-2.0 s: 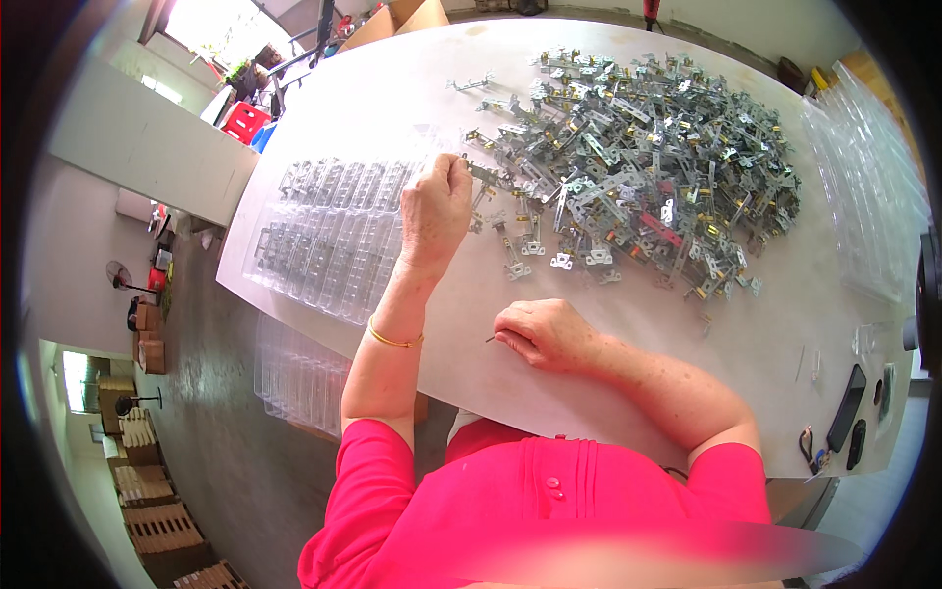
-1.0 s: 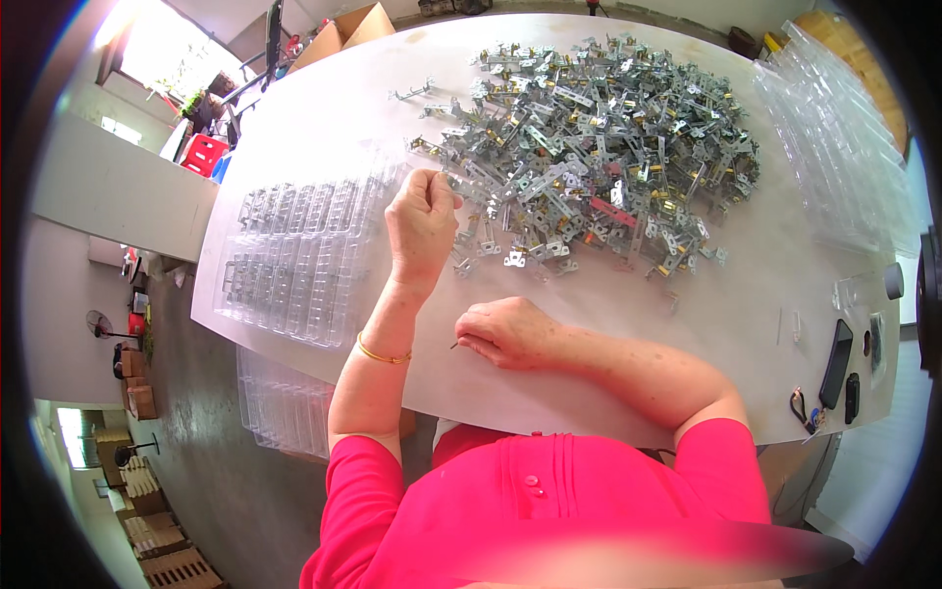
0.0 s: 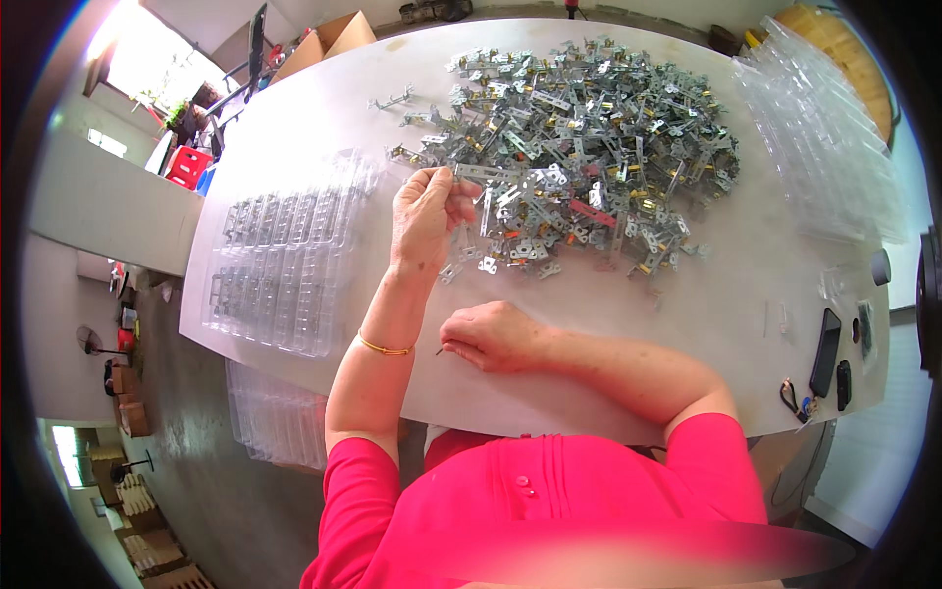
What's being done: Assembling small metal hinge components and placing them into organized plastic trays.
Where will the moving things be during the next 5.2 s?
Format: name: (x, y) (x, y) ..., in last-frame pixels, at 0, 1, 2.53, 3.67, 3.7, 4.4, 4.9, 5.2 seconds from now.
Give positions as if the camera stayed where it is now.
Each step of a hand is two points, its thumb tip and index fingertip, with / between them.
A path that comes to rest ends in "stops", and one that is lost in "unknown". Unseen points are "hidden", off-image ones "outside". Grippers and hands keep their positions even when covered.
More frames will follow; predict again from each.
thin metal pin tool: (440, 350) (439, 352) (589, 135) (538, 149) (539, 151) (541, 163) (531, 176) (575, 135)
metal hinge bracket: (474, 172) (479, 191) (566, 162) (502, 166) (505, 165) (525, 174) (528, 178) (537, 177)
left hand: (442, 167)/(454, 174) (475, 210)/(485, 182) (549, 179)/(540, 164) (488, 149)/(509, 177) (490, 151)/(510, 179) (511, 163)/(517, 192) (531, 179)/(518, 193) (534, 177)/(530, 200)
right hand: (450, 348)/(449, 342) (451, 348)/(448, 343) (609, 142)/(597, 136) (560, 153)/(558, 146) (558, 156)/(555, 149) (545, 168)/(549, 155) (545, 170)/(544, 164) (582, 140)/(576, 132)

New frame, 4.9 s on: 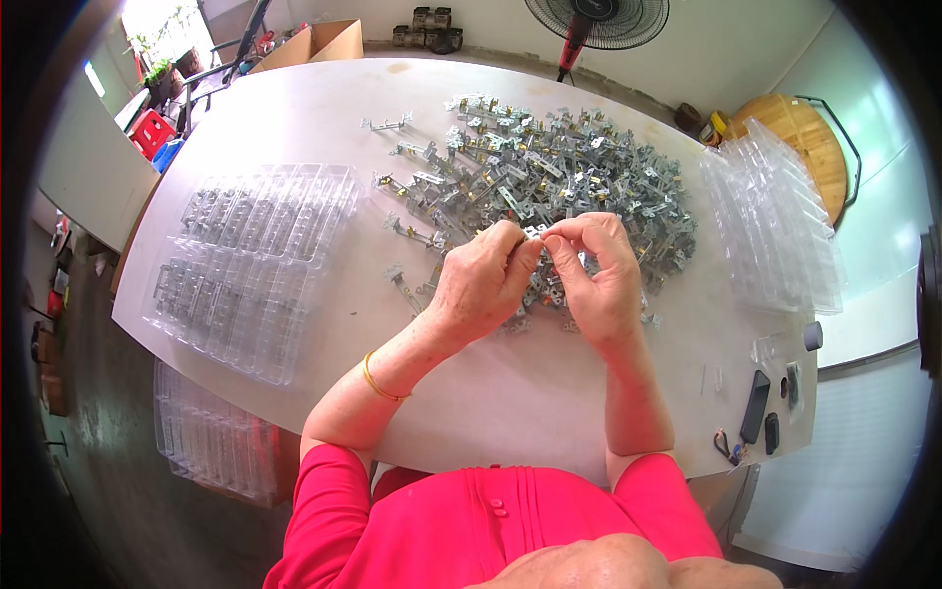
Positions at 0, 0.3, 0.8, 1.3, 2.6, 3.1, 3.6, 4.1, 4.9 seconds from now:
thin metal pin tool: (540, 240) (594, 215) (543, 223) (546, 225) (564, 218) (542, 239) (566, 210) (539, 227) (540, 227)
metal hinge bracket: (531, 240) (539, 241) (518, 225) (521, 228) (533, 235) (515, 254) (523, 220) (520, 233) (526, 238)
left hand: (535, 242)/(519, 251) (538, 241)/(526, 260) (498, 209)/(507, 242) (504, 209)/(511, 243) (525, 235)/(511, 264) (509, 215)/(526, 263) (508, 224)/(526, 198) (505, 219)/(516, 245) (517, 232)/(511, 254)
right hand: (555, 237)/(554, 232) (600, 221)/(595, 211) (552, 235)/(548, 227) (556, 234)/(553, 231) (575, 226)/(572, 224) (552, 254)/(553, 247) (574, 213)/(563, 214) (546, 235)/(547, 231) (545, 240)/(553, 231)

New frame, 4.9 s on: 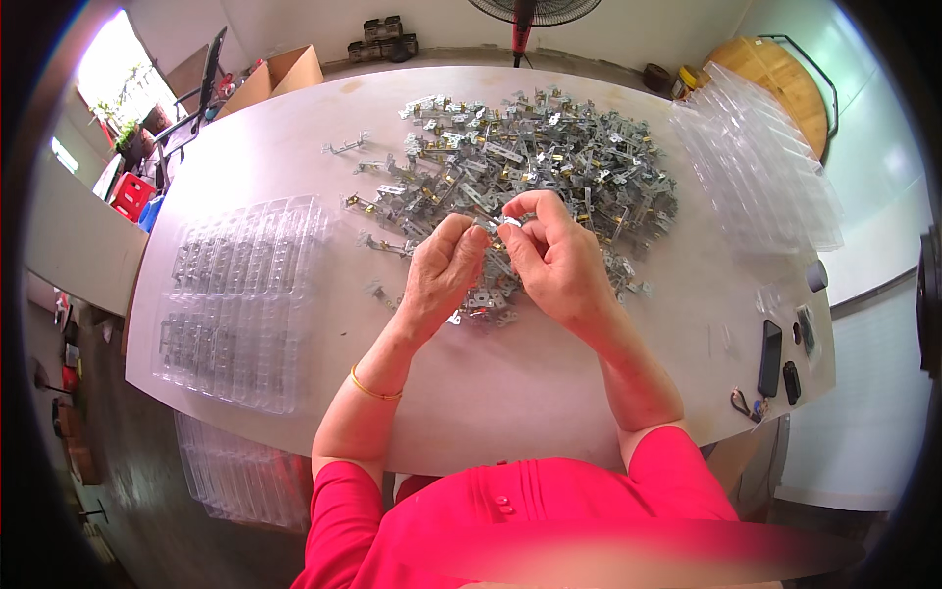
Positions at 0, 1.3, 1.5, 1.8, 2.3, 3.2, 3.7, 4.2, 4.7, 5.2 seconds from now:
thin metal pin tool: (499, 218) (501, 217) (501, 218) (515, 221) (509, 206) (525, 198) (495, 233) (530, 202) (521, 191) (434, 311)
metal hinge bracket: (490, 231) (480, 226) (481, 228) (501, 234) (504, 233) (490, 224) (488, 227) (491, 217) (510, 227) (458, 219)
left hand: (479, 227)/(479, 250) (457, 217)/(473, 244) (463, 223)/(473, 245) (490, 243)/(478, 254) (503, 251)/(494, 251) (485, 240)/(497, 204) (492, 244)/(484, 198) (486, 242)/(491, 206) (506, 246)/(509, 212) (454, 223)/(441, 212)
right hand: (507, 230)/(514, 219) (509, 224)/(512, 220) (511, 223)/(512, 219) (518, 221)/(503, 220) (517, 215)/(512, 214) (541, 202)/(537, 198) (515, 239)/(512, 232) (536, 217)/(535, 212) (536, 204)/(532, 201) (506, 239)/(500, 233)

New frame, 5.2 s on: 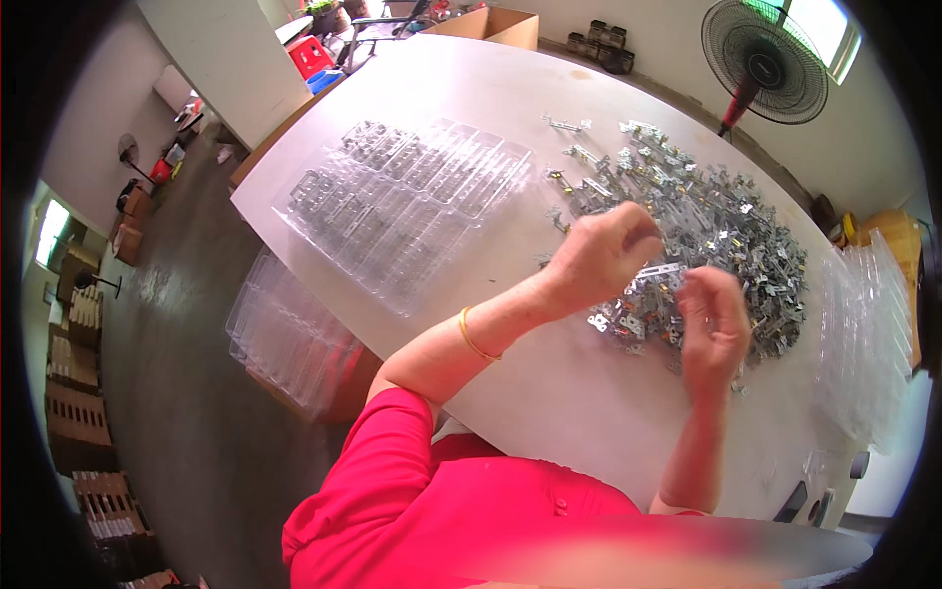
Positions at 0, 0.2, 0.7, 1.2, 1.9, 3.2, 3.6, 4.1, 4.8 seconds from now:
thin metal pin tool: (599, 307) (551, 327) (489, 375) (490, 377) (488, 377) (479, 377) (476, 382) (529, 332) (703, 255)
metal hinge bracket: (658, 246) (557, 176) (367, 131) (413, 136) (427, 148) hidden hidden hidden hidden
metal hinge bracket: (558, 272) (558, 272) (558, 272) (558, 272) (558, 272) (558, 272) (550, 284) (575, 243) (709, 269)
left hand: (654, 247)/(647, 232) (552, 173)/(550, 166) (364, 143)/(360, 147) (412, 146)/(404, 148) (423, 154)/(417, 152) (523, 239)/(519, 227) (543, 263)/(529, 253) (570, 248)/(560, 244) (693, 269)/(691, 266)
right hand: (688, 285)/(687, 278) (571, 334)/(568, 326) (506, 376)/(504, 371) (508, 379)/(505, 373) (506, 382)/(502, 374) (498, 381)/(498, 376) (494, 388)/(494, 383) (546, 345)/(543, 339) (708, 270)/(710, 261)

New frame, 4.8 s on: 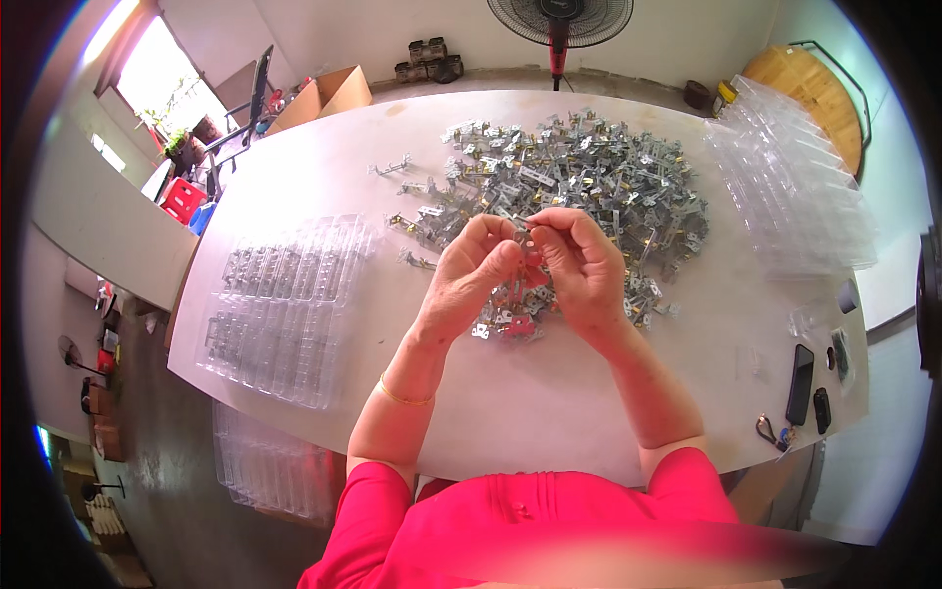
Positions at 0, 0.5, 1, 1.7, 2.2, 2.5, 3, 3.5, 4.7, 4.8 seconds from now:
thin metal pin tool: (525, 224) (531, 211) (517, 230) (519, 241) (524, 231) (522, 237) (522, 237) (530, 243) (570, 192) (560, 200)
metal hinge bracket: (523, 239) (510, 236) (498, 236) (514, 247) (501, 234) (497, 237) (497, 240) (523, 254) (518, 233) (508, 235)
left hand: (517, 245)/(523, 239) (498, 231)/(518, 248) (487, 229)/(496, 244) (519, 254)/(511, 255) (475, 227)/(494, 244) (473, 227)/(493, 243) (482, 232)/(492, 246) (507, 248)/(508, 257) (492, 240)/(513, 214) (497, 248)/(512, 213)
right hand: (538, 234)/(536, 225) (548, 224)/(547, 217) (530, 243)/(532, 233) (534, 243)/(533, 236) (536, 237)/(537, 235) (531, 241)/(532, 239) (531, 242)/(536, 241) (543, 241)/(526, 246) (569, 209)/(561, 210) (566, 209)/(557, 212)

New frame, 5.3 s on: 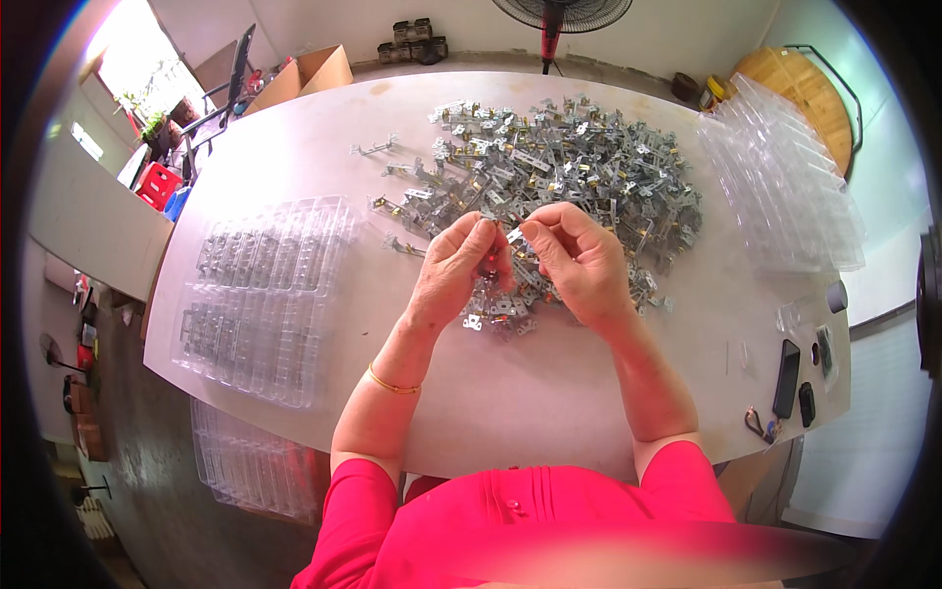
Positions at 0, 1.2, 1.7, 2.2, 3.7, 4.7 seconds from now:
thin metal pin tool: (520, 224) (530, 221) (523, 224) (523, 227) (538, 215) (531, 219)
metal hinge bracket: (499, 239) (519, 238) (492, 233) (497, 233) (519, 233) (516, 217)
left hand: (483, 218)/(500, 243) (522, 250)/(515, 263) (471, 215)/(485, 245) (476, 219)/(485, 248) (517, 250)/(510, 231) (511, 241)/(507, 227)

